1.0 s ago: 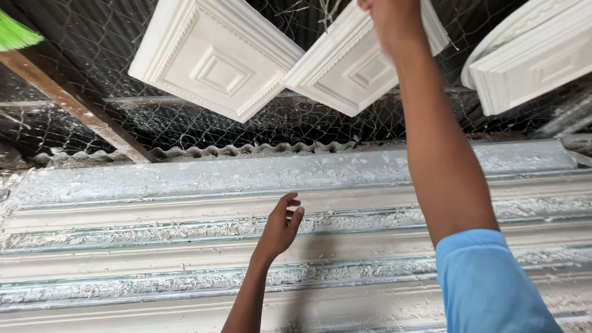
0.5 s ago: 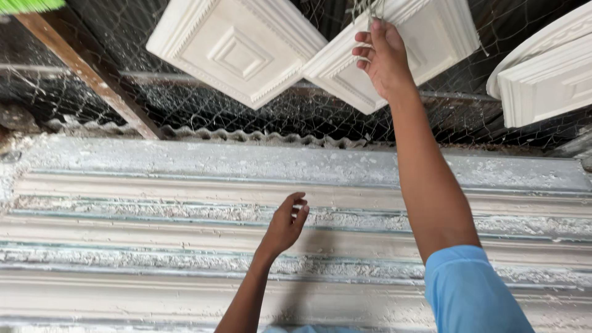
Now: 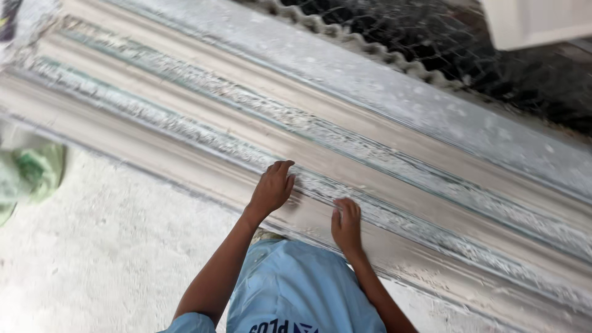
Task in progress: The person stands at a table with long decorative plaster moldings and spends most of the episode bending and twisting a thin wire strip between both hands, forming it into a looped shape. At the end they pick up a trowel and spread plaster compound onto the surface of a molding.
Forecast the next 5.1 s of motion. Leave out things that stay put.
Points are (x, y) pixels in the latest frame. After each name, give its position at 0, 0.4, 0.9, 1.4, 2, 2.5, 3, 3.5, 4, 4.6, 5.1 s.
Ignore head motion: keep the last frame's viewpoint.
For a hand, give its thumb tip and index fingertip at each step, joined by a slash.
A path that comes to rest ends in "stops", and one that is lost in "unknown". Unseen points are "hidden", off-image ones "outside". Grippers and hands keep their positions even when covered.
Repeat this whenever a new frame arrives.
putty knife with purple handle: (8, 19) (8, 19) (8, 19) (8, 19) (28, 17) outside outside (30, 43) (82, 74) (35, 52) (66, 59)
left hand: (292, 176)/(291, 160) (226, 191)/(219, 175) (110, 192)/(106, 179) (60, 94)/(55, 81) (48, 37)/(37, 30) outside (11, 72)/(2, 51) (19, 15)/(19, 3) outside outside outside
right hand: (336, 207)/(336, 199) (290, 193)/(287, 184) (198, 166)/(200, 150) (167, 126)/(170, 112) (135, 125)/(140, 115) (70, 96)/(69, 86) (48, 85)/(54, 81) (45, 66)/(55, 75) (85, 97)/(92, 107) (45, 73)/(54, 85) (75, 82)/(84, 92)

